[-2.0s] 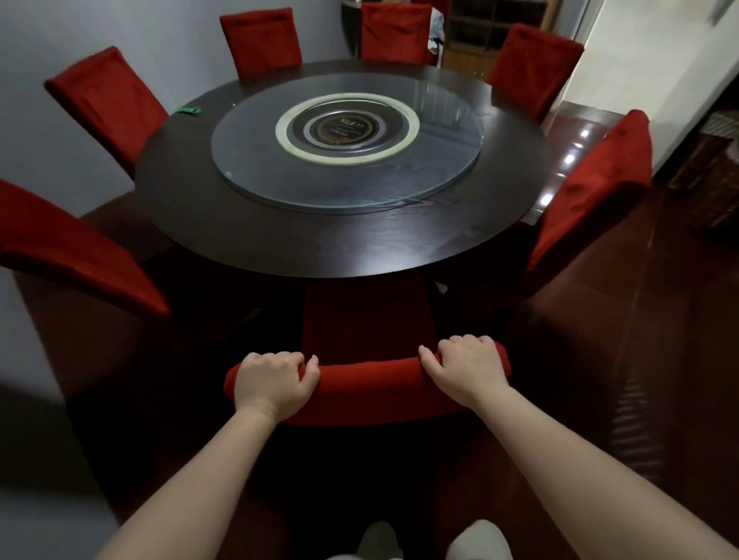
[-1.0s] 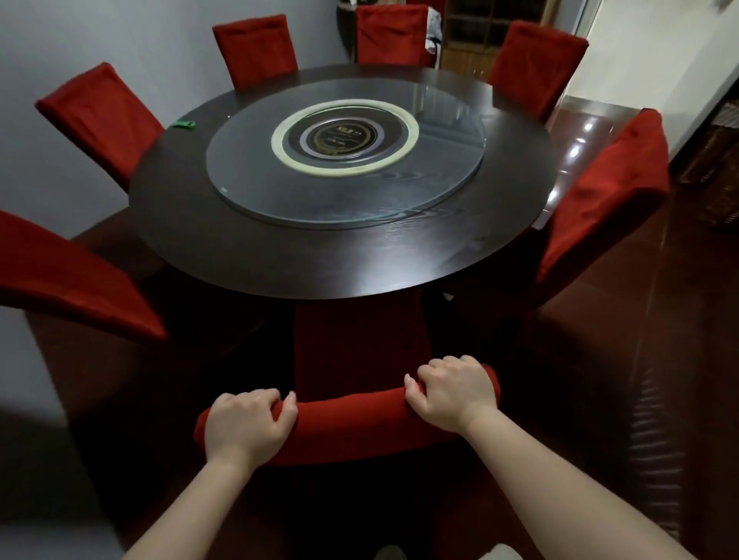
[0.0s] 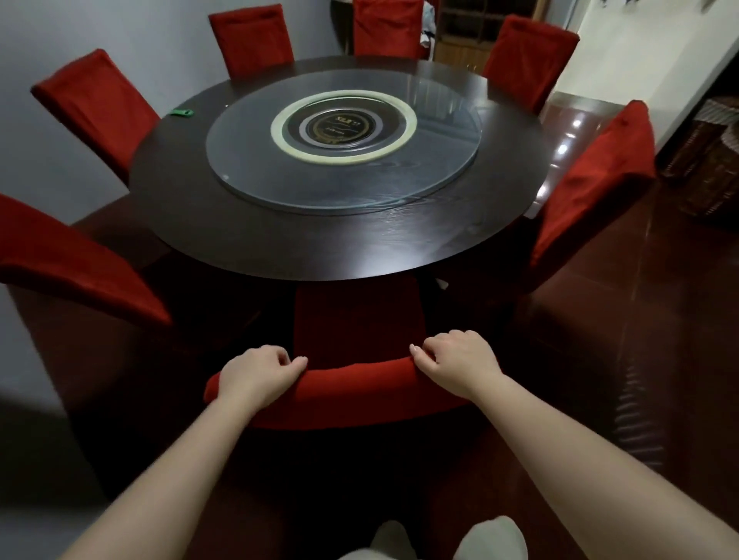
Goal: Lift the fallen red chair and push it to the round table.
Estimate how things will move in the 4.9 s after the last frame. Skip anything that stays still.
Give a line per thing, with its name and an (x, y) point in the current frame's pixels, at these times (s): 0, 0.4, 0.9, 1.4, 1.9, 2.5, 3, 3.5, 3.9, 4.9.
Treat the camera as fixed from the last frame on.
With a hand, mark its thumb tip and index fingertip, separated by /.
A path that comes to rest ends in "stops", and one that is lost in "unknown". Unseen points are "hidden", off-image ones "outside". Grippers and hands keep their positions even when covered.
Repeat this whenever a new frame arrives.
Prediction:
red covered chair: (352, 395) (388, 376) stops
red covered chair: (596, 191) (596, 191) (596, 191) (596, 191) (596, 191) (596, 191) (596, 191) (598, 180) (611, 177) (638, 186)
left hand: (303, 352)/(282, 376) (430, 295)/(410, 299) (626, 247)/(594, 249) (719, 207)/(690, 204) outside/(725, 152) (626, 126)/(611, 128) (607, 140)/(593, 152) (619, 150)/(625, 174) (634, 152)/(643, 171) (655, 168)/(653, 195)
right hand: (412, 345)/(435, 362) (535, 340)/(544, 321) (712, 307)/(721, 280) outside outside (703, 130)/(691, 113) (624, 120)/(599, 114) (620, 124)/(614, 132) (625, 120)/(620, 130) (642, 134)/(643, 142)

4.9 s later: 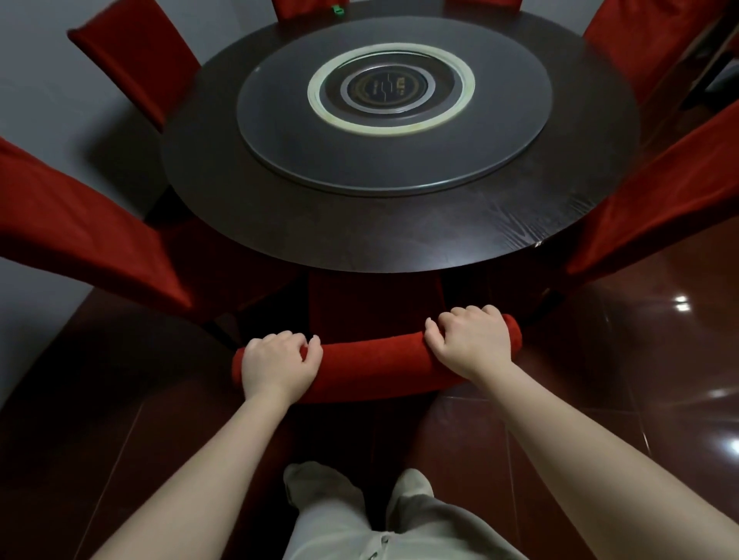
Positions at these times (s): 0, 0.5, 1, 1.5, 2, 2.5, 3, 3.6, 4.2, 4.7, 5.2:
red covered chair: (376, 367) (378, 364) (383, 365) (380, 367) (376, 363) (382, 365) (384, 366) (411, 369) stops
left hand: (314, 336)/(300, 362) (312, 326)/(299, 351) (313, 329)/(296, 360) (310, 327)/(295, 357) (307, 327)/(294, 358) (307, 331)/(294, 358) (311, 331)/(301, 353) (512, 330)/(502, 307) outside outside outside
right hand: (431, 318)/(452, 339) (433, 318)/(451, 339) (433, 317)/(451, 341) (432, 322)/(448, 347) (430, 323)/(446, 345) (429, 328)/(446, 344) (435, 358)/(451, 332) (588, 375)/(630, 328) outside outside outside

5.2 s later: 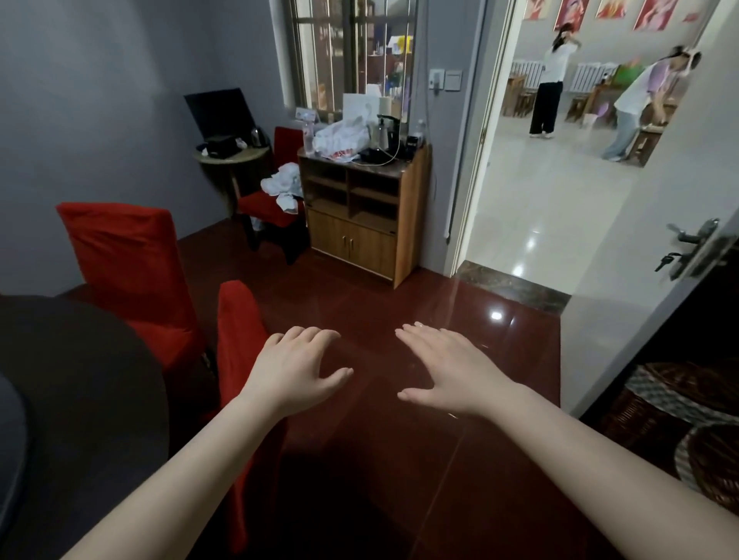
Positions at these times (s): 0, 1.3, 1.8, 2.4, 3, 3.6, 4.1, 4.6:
red covered chair: (245, 364) (245, 364) (245, 364) (251, 386) (281, 376) (278, 354) (278, 331) (279, 344)
left hand: (352, 365)/(338, 330) (194, 323)/(167, 330) (216, 339)/(188, 360) (234, 362)/(241, 387) (275, 359)/(293, 376) (273, 328)/(289, 354) (286, 310)/(302, 322) (285, 324)/(295, 341)
right hand: (396, 391)/(394, 322) (216, 303)/(181, 288) (232, 316)/(204, 319) (239, 316)/(229, 323) (261, 312)/(261, 313) (252, 294)/(255, 293) (245, 279)/(250, 279) (243, 289)/(252, 290)

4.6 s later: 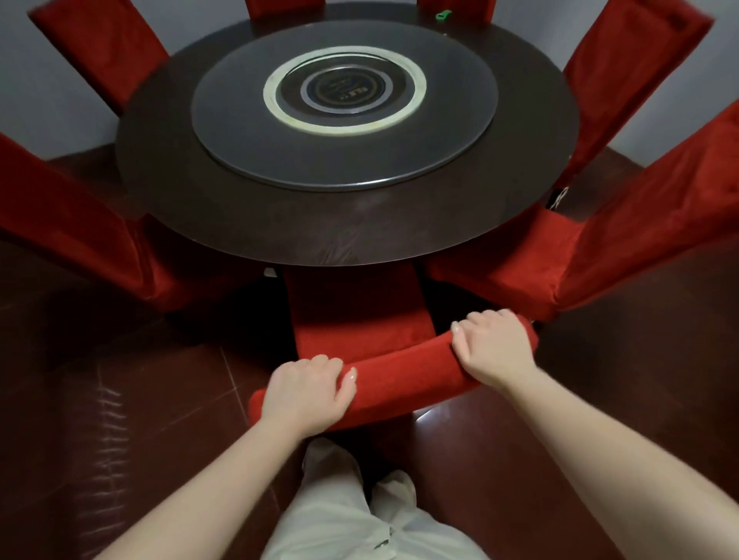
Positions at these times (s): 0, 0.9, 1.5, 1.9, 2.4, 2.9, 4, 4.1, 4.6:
red covered chair: (398, 379) (382, 417) (357, 427) (333, 402) (339, 394) (310, 401) (312, 396) (341, 357) (341, 357)
left hand: (352, 371)/(331, 384) (315, 440)/(289, 457) (272, 438)/(249, 455) (246, 392)/(229, 401) (247, 384)/(232, 391) (214, 386)/(201, 390) (193, 405)/(184, 385) (194, 422)/(176, 387) (514, 454)/(486, 368)
right hand: (458, 321)/(472, 340) (434, 377)/(454, 393) (406, 398)/(427, 416) (378, 368)/(396, 388) (374, 360)/(394, 379) (345, 375)/(365, 397) (373, 401)/(393, 383) (399, 436)/(414, 406) (617, 522)/(647, 436)

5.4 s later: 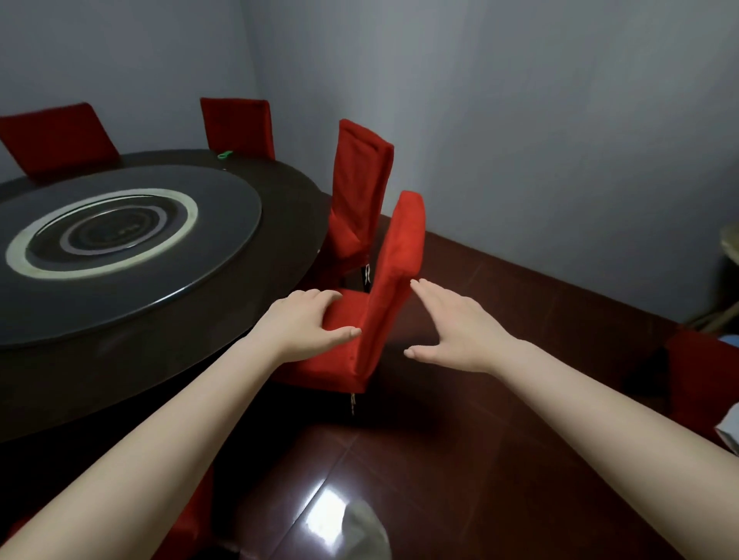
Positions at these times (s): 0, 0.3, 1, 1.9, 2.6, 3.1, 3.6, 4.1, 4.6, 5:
red covered chair: (393, 277) (393, 277) (393, 277) (390, 282) (369, 327) (370, 312) (369, 309) (365, 311) stops
left hand: (359, 328)/(341, 293) (389, 252)/(372, 233) (373, 205)/(349, 209) (415, 252)/(414, 272) (367, 288)/(374, 303) (368, 278)/(375, 295) (362, 276)/(367, 294) (358, 283)/(364, 299) (361, 200)/(348, 214) (380, 194)/(370, 206)
right hand: (404, 350)/(413, 275) (425, 274)/(433, 222) (401, 212)/(394, 197) (406, 219)/(409, 228) (387, 245)/(392, 254) (384, 235)/(390, 244) (380, 236)/(390, 242) (385, 239)/(390, 245) (411, 187)/(401, 179) (433, 171)/(424, 166)

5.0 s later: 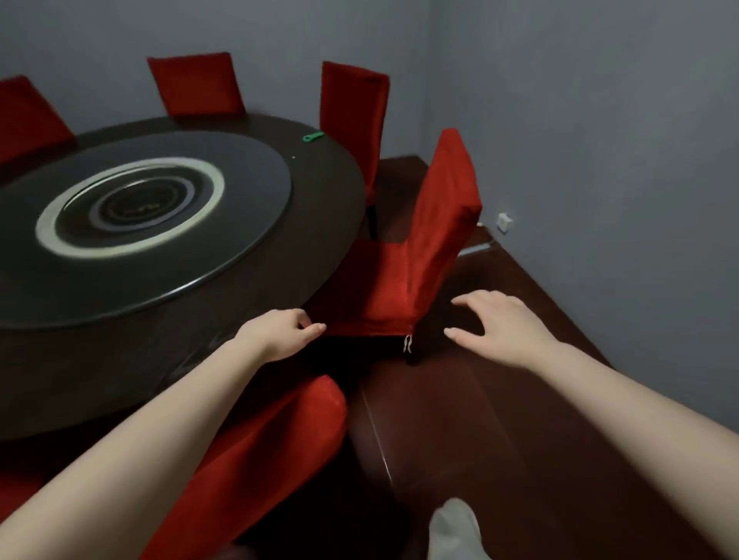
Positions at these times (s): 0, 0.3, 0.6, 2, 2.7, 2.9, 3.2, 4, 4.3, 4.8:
red covered chair: (248, 473) (248, 473) (249, 472) (224, 489) (263, 446) stops
red covered chair: (443, 219) (443, 219) (443, 219) (443, 219) (443, 219) (443, 219) (443, 219) (443, 219) (443, 219) (453, 189)
left hand: (325, 324)/(309, 331) (186, 366)/(169, 382) (150, 506)/(131, 538) (41, 536)/(26, 559) (282, 309)/(269, 307) (389, 249)/(374, 243) (475, 196)/(456, 192) (467, 114)/(450, 111) (431, 118)/(411, 120) (456, 178)/(459, 200)
right hand: (446, 329)/(453, 299) (314, 316)/(314, 284) (261, 430)/(285, 407) (230, 428)/(257, 433) (344, 328)/(344, 286) (448, 277)/(442, 234) (524, 221)/(522, 182) (488, 138)/(478, 118) (454, 134)/(432, 122) (452, 146)/(448, 159)

